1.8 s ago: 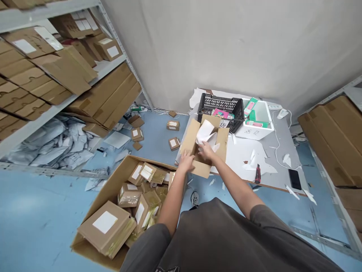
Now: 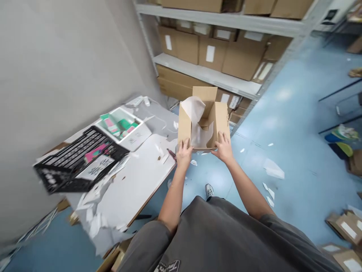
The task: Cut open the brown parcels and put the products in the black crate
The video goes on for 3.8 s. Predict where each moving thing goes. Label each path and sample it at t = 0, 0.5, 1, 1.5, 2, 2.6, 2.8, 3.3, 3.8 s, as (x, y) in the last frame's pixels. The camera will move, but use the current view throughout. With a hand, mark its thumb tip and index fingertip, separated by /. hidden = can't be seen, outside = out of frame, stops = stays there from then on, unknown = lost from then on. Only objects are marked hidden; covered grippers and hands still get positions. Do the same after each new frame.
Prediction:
white packing paper sheet: (196, 118) (236, 132) hidden hidden hidden hidden hidden hidden hidden
open brown cardboard box: (204, 123) (235, 133) (229, 155) (229, 155) hidden hidden hidden hidden hidden
large taped brown parcel with white label: outside outside outside outside outside outside outside outside (99, 223)
left hand: (190, 151)/(194, 149) (223, 145)/(226, 137) (186, 153)/(183, 144) (124, 228)/(106, 225) outside outside outside outside (122, 236)/(104, 238)
right hand: (211, 151)/(213, 148) (239, 148)/(242, 140) (210, 140)/(209, 130) (147, 178)/(137, 169) outside outside outside outside (133, 207)/(118, 208)

